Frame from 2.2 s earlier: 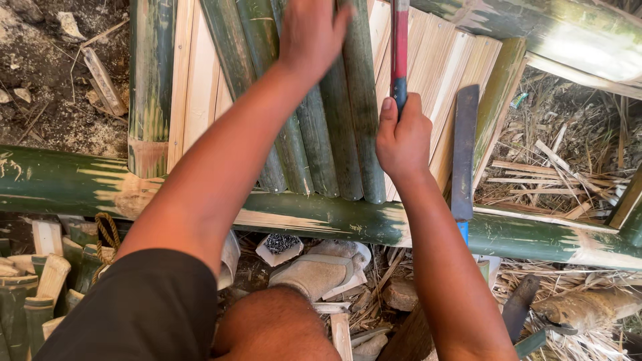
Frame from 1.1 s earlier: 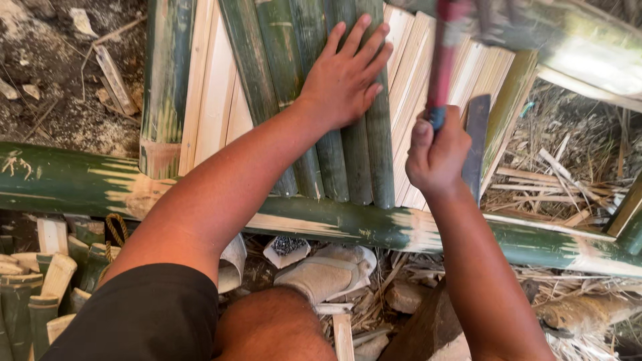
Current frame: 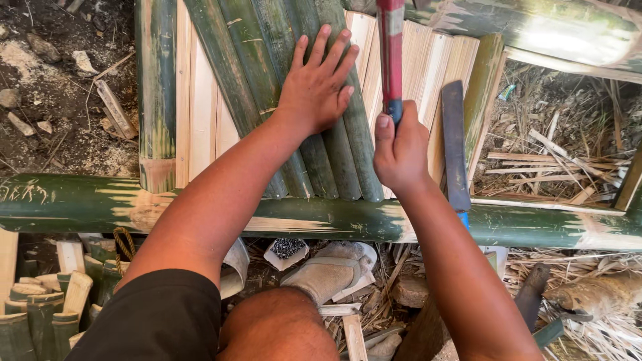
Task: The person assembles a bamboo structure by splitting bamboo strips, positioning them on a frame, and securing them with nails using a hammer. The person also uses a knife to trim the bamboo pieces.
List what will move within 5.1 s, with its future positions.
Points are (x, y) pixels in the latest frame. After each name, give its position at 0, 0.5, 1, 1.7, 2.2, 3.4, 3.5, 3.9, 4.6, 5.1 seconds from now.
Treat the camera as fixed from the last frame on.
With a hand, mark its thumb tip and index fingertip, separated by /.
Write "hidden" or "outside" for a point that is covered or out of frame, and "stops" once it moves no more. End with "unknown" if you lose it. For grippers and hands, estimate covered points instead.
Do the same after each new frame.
red-handled claw hammer: (391, 50) (359, 38) (336, 89) outside stops
yellow-green bamboo strip: hidden hidden hidden hidden hidden hidden hidden hidden (31, 82) (257, 63)
bunch of split bamboo strips: hidden hidden hidden outside outside (221, 26) (231, 23) (130, 148) stops
left hand: (348, 90)/(352, 46) (346, 101)/(345, 49) (296, 144)/(295, 115) (163, 185)/(123, 160) (152, 190)/(139, 178) (152, 158)/(136, 136) (149, 164)/(103, 139) (164, 170)/(132, 149) (111, 91)/(96, 60) (147, 208)/(114, 172)
right hand: (377, 105)/(385, 112) (369, 89)/(382, 105) (357, 123)/(369, 100) (125, 165)/(135, 144) (129, 133)/(139, 114) (285, 46)/(311, 33) (266, 52)/(285, 38) (176, 142)/(185, 125) (163, 112)/(184, 86) (258, 65)/(308, 68)

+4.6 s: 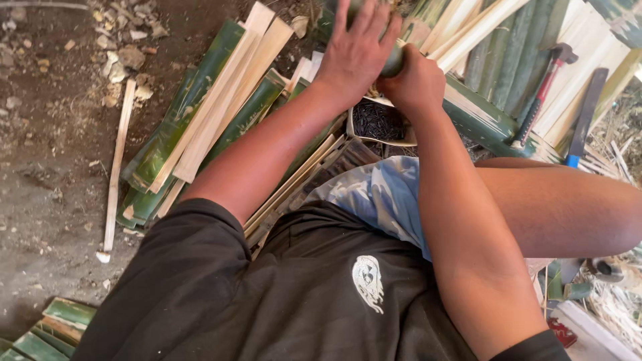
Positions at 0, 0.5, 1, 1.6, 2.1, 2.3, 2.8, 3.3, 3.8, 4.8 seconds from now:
dark green bamboo strip with pale inside: (319, 113) (319, 113) (259, 170) (257, 178) (249, 114) (283, 96) (402, 107) (462, 120) (486, 121) (486, 110)
yellow-green bamboo strip: (371, 35) (485, 57) (483, 101) (483, 101) (483, 101) (483, 101) (483, 101) (483, 101) (531, 82) outside
left hand: (365, 56)/(378, 29) (281, 169)/(260, 131) (290, 183)/(269, 148) (276, 186)/(262, 168) (254, 150)/(250, 125) (274, 123)/(270, 91) (401, 113)/(393, 113) (438, 110)/(465, 81) (441, 118)/(447, 83) (467, 103)/(460, 77)
right hand: (375, 81)/(399, 64) (444, 60)/(478, 69) (425, 78)/(442, 71) (364, 100)/(376, 86) (363, 97)/(385, 67) (348, 123)/(376, 53) (561, 152)/(572, 136) (464, 162)/(478, 152) (438, 145)/(448, 143) (471, 132)/(469, 122)

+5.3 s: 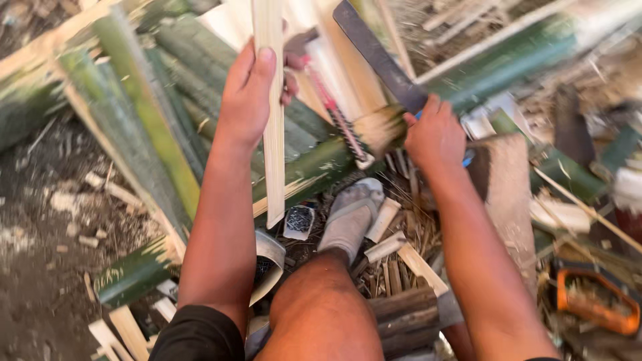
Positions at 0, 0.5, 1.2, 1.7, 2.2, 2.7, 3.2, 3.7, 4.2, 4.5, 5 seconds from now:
blue-handled machete: (396, 80) (546, 219) outside outside outside outside (608, 241) outside outside (611, 242) (551, 222)
dark green bamboo strip with pale inside: (271, 90) (485, 206) (470, 197) (464, 199) (461, 198) (456, 199) (458, 201) (419, 138) (424, 120) (411, 126) (407, 94)
left hand: (267, 61)/(276, 42) (459, 211)/(438, 194) (449, 207)/(424, 198) (444, 209)/(422, 198) (441, 210)/(421, 196) (439, 210)/(419, 197) (444, 209)/(423, 200) (490, 177)/(473, 161) (494, 176)/(484, 160) (489, 177)/(478, 160) (422, 77)/(408, 36)
right hand: (409, 121)/(431, 103) (457, 247)/(474, 237) (487, 231)/(495, 236) (484, 232)/(485, 237) (491, 236)/(492, 240) (482, 234)/(485, 238) (460, 221)/(460, 230) (495, 242)/(499, 237) (485, 238)/(489, 236) (465, 226)/(466, 230) (456, 229)/(460, 234)

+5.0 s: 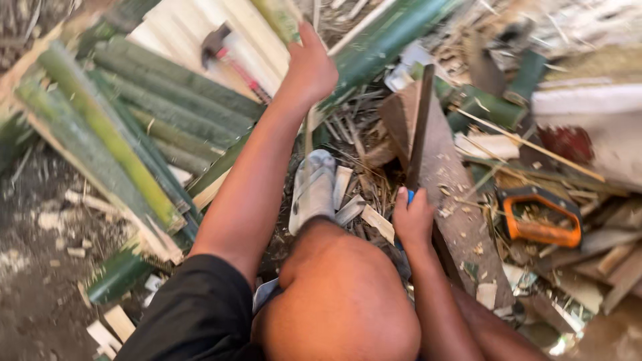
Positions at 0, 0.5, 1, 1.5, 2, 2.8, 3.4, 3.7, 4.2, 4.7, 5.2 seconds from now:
red-handled claw hammer: (241, 72) (241, 72) (237, 70) (267, 11) stops
blue-handled machete: (419, 140) (261, 96) (286, 57) (261, 55) (256, 49) (304, 97) (297, 111) (335, 82) (427, 124) (433, 135) (503, 163)
dark green bamboo strip with pale inside: (306, 75) (221, 146) (202, 159) (218, 140) (227, 126) (234, 132) (242, 133) (243, 135) (298, 124) (390, 150) (398, 151)
left hand: (319, 60)/(297, 32) (187, 106)/(148, 113) (255, 88)/(228, 72) (245, 145)/(237, 151) (244, 121)/(239, 129) (232, 123)/(227, 125) (232, 120)/(230, 123) (233, 122)/(228, 127) (317, 132)/(300, 116) (374, 175)/(364, 156) (379, 174)/(366, 176)
right hand: (401, 191)/(411, 196) (271, 152)/(286, 138) (294, 99)/(300, 88) (294, 111)/(301, 111) (283, 102)/(294, 100) (349, 97)/(353, 87) (330, 81)/(330, 73) (363, 49)/(365, 46) (408, 192)/(415, 189) (400, 195)/(406, 196) (411, 195)/(423, 191)

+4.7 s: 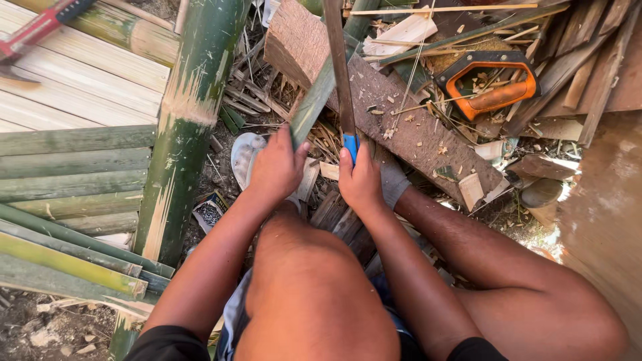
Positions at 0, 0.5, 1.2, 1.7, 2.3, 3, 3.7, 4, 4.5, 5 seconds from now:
red-handled claw hammer: (35, 32) (35, 32) (35, 32) (35, 32) (35, 32) (35, 32) (35, 32) (35, 32) (35, 32) (177, 158)
blue-handled machete: (340, 70) (422, 72) (361, 50) (332, 56) (341, 55) (341, 58) (346, 54) (270, 81) stops
dark green bamboo strip with pale inside: (309, 108) (318, 104) (323, 104) (308, 131) (299, 134) (231, 159) (42, 131) (27, 157) outside (10, 209)
left hand: (304, 145)/(285, 129) (311, 141)/(301, 148) (310, 150)/(294, 145) (307, 146)/(289, 150) (304, 153)/(289, 149) (273, 155)/(255, 130) (137, 135)/(114, 111) (140, 147)/(114, 129) (139, 158)/(112, 144) (255, 232)/(255, 227)
right hand: (343, 151)/(350, 149) (347, 152)/(358, 141) (342, 130)/(356, 130) (334, 128)/(347, 131) (347, 138)/(355, 140) (348, 134)/(358, 142) (387, 118)/(404, 94) (262, 103)/(257, 83) (131, 84)/(95, 58) (228, 157)/(243, 155)

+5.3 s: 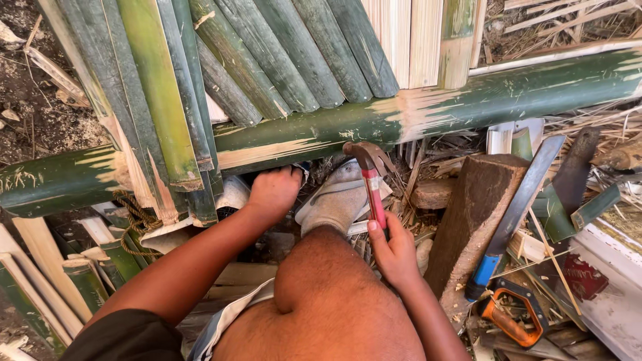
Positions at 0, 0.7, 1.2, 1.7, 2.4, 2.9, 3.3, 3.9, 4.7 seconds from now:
red-handled claw hammer: (375, 199) (428, 167) (424, 151) (423, 142) (425, 136) (428, 151) (424, 137) (407, 132) (415, 149)
left hand: (288, 185)/(290, 179) (359, 142)/(367, 131) (372, 107)/(374, 103) (377, 103)/(377, 102) (368, 104)/(368, 104) (354, 87)/(357, 64) (363, 89)/(362, 58) (362, 87)/(363, 52) (359, 86)/(364, 49)
right hand: (373, 221)/(373, 217) (419, 194)/(421, 191) (421, 179)/(420, 182) (417, 170)/(424, 172) (414, 163)/(422, 169) (420, 182)/(428, 190) (425, 170)/(429, 169) (407, 162)/(416, 166) (400, 168)/(404, 166)

